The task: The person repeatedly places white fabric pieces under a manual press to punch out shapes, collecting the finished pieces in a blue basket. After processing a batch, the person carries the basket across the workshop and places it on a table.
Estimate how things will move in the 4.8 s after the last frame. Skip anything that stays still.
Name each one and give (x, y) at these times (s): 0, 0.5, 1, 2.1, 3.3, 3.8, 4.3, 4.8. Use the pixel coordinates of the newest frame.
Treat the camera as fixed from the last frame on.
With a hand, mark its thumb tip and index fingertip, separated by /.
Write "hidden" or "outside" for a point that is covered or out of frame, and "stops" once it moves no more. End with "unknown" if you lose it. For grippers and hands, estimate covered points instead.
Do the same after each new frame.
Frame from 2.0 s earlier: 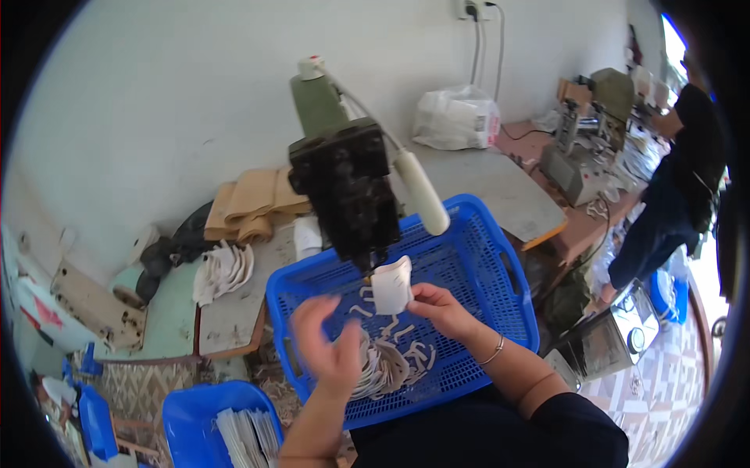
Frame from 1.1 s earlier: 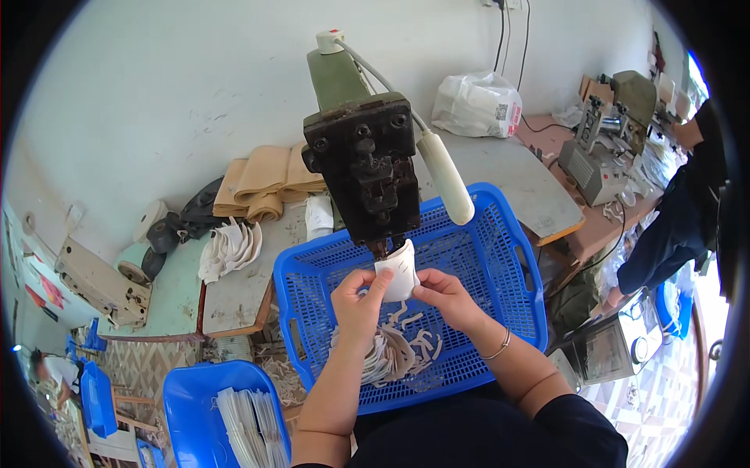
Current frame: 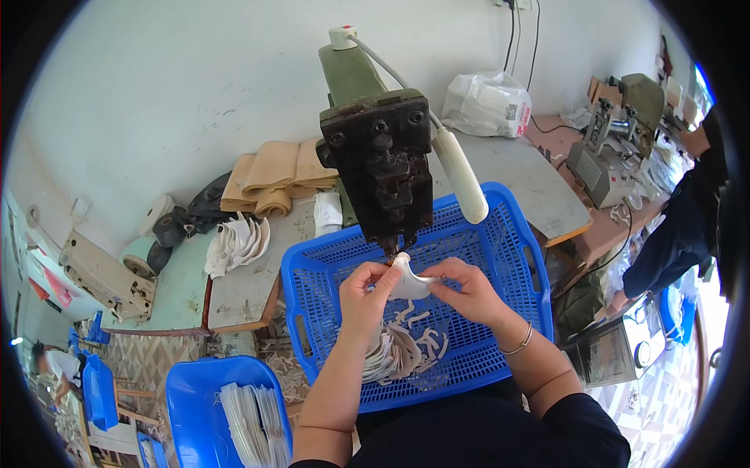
white curved fabric piece: (408, 280) (409, 274) (417, 266) (415, 280) (388, 277) (399, 275) (408, 278) (419, 273)
left hand: (396, 270)/(394, 274) (392, 272)/(391, 276) (398, 272)/(400, 274) (380, 292)/(366, 280) (390, 273)/(373, 275) (395, 276)/(381, 283) (398, 270)/(394, 273) (401, 267)/(402, 274)
right hand: (434, 289)/(426, 277) (437, 270)/(428, 262) (442, 252)/(430, 243) (439, 271)/(432, 264) (397, 278)/(396, 277) (407, 281)/(407, 280) (425, 273)/(418, 274) (432, 263)/(426, 263)

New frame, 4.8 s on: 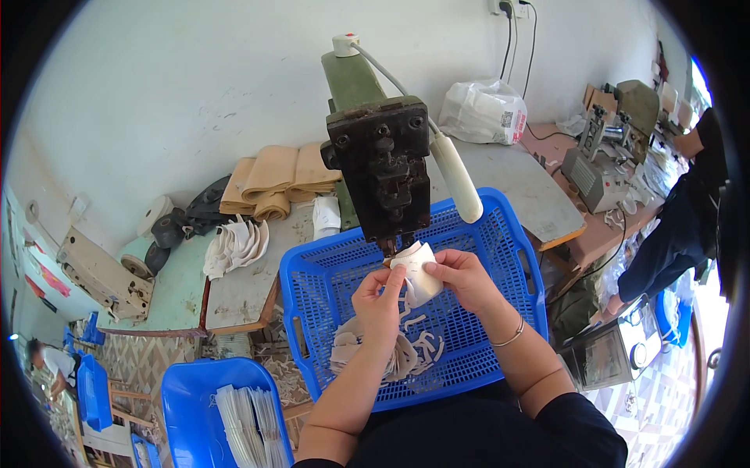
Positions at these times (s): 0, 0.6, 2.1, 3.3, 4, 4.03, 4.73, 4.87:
white curved fabric piece: (416, 273) (394, 280) (261, 227) (267, 241) stops
white curved fabric piece: hidden hidden hidden (369, 313) (404, 306) (404, 304) (407, 276) (406, 277)
left hand: (398, 269)/(400, 276) (370, 276)/(374, 279) (270, 236)/(262, 229) (367, 338)/(367, 337) (410, 325)/(402, 314) (407, 320)/(401, 310) (400, 274)/(403, 281) (396, 273)/(401, 279)
right hand: (429, 265)/(423, 265) (406, 274)/(405, 273) (444, 326)/(439, 331) (413, 309)/(396, 318) (415, 306)/(411, 293) (415, 305)/(411, 292) (426, 277)/(419, 275) (424, 277)/(417, 275)

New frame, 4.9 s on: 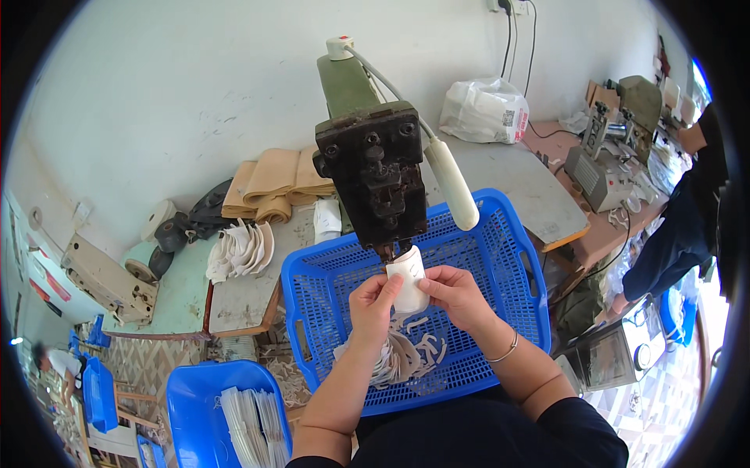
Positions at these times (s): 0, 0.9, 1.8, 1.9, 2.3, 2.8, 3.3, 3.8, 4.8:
white curved fabric piece: (407, 281) (385, 286) (400, 275) (400, 273) (406, 267) (412, 296) (393, 286) (383, 277) (404, 282)
left hand: (396, 277)/(401, 282) (368, 279)/(372, 280) (392, 281)/(389, 282) (393, 281)/(391, 282) (400, 282)/(398, 282) (379, 308)/(378, 297) (394, 290)/(382, 285) (379, 277)/(368, 272) (393, 279)/(387, 281)
right hand: (424, 281)/(418, 279) (395, 294)/(394, 289) (416, 284)/(418, 273) (418, 281)/(420, 272) (420, 270)/(421, 261) (437, 276)/(434, 242) (406, 291)/(404, 285) (392, 283)/(388, 279) (407, 294)/(401, 288)

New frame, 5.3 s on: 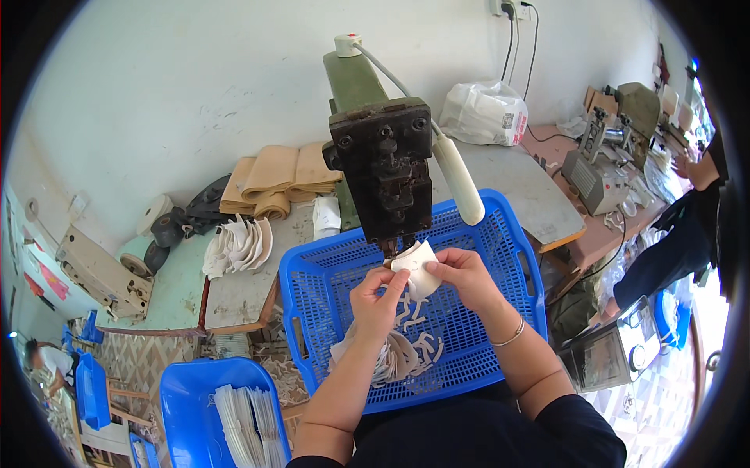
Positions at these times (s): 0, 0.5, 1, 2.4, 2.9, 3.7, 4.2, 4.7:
white curved fabric piece: (417, 270) (396, 277) (382, 299) (263, 241) stops
white curved fabric piece with pen mark: hidden hidden hidden (368, 337) (393, 322) (406, 298) (413, 276) (410, 276)
flat off-white fabric cutout: hidden hidden hidden (400, 353) (432, 350) stops
left hand: (404, 275)/(401, 280) (380, 278)/(381, 280) (385, 313)/(382, 304) (363, 341)/(348, 324) (382, 317)/(385, 306) (401, 309)/(400, 302) (402, 276)/(401, 279) (400, 274)/(396, 280)
right hand: (430, 265)/(425, 264) (410, 274)/(408, 275) (397, 293)/(395, 294) (404, 348)/(410, 348) (421, 313)/(419, 312) (424, 321)/(422, 315) (423, 296)/(419, 297) (421, 293)/(417, 292)

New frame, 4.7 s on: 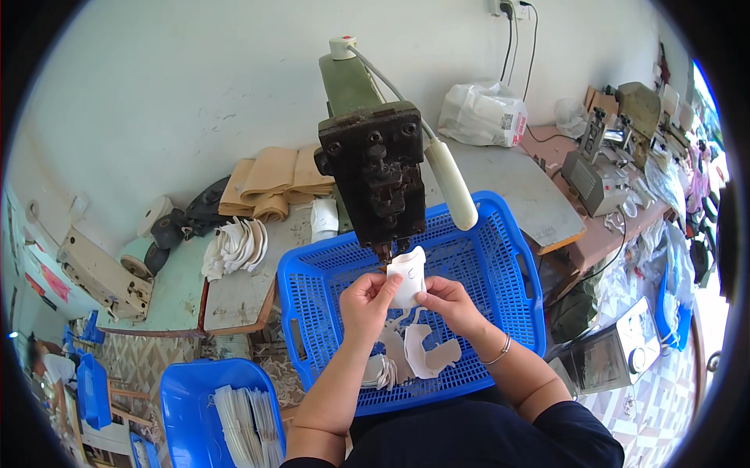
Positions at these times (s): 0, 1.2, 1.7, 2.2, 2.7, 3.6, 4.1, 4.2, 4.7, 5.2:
white curved fabric piece with pen mark: (407, 278) (379, 288) (400, 285) (405, 282) (405, 281) (410, 273) (401, 309) (406, 305) (404, 303) (391, 285)
left hand: (397, 277)/(393, 283) (364, 283)/(364, 282) (387, 276)/(384, 279) (388, 277)/(386, 280) (387, 278)/(387, 280) (390, 293)/(387, 286) (359, 313)/(360, 307) (364, 313)/(365, 307) (354, 301)/(355, 297) (387, 286)/(376, 284)
right hand: (418, 295)/(413, 295) (392, 306)/(391, 301) (420, 297)/(419, 285) (425, 288)/(422, 275) (427, 284)/(422, 271) (424, 265)/(415, 235) (426, 299)/(419, 291) (431, 293)/(423, 284) (430, 295)/(422, 287) (400, 293)/(394, 285)

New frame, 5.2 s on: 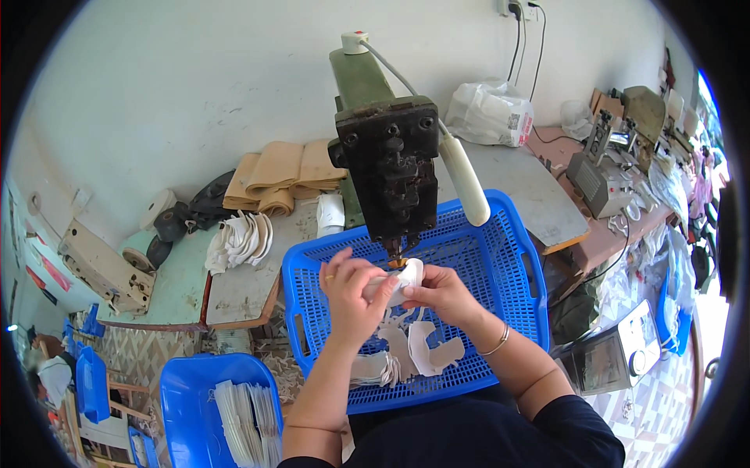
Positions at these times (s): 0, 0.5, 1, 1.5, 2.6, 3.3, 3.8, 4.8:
white curved fabric piece with pen mark: (398, 281) (389, 274) (400, 278) (403, 276) (408, 272) (388, 294) (358, 291) (362, 286)
left hand: (394, 281)/(383, 280) (379, 267)/(370, 264) (388, 281)/(377, 281) (392, 281)/(384, 280) (393, 274)/(392, 277) (388, 316)/(382, 304) (352, 302)/(351, 294) (355, 299)/(347, 287)
right hand: (407, 290)/(401, 282) (392, 282)/(388, 276) (405, 278)/(402, 278) (405, 276)/(407, 274) (420, 267)/(418, 267) (399, 291)/(395, 290) (403, 311)/(393, 300) (388, 302)/(383, 296)

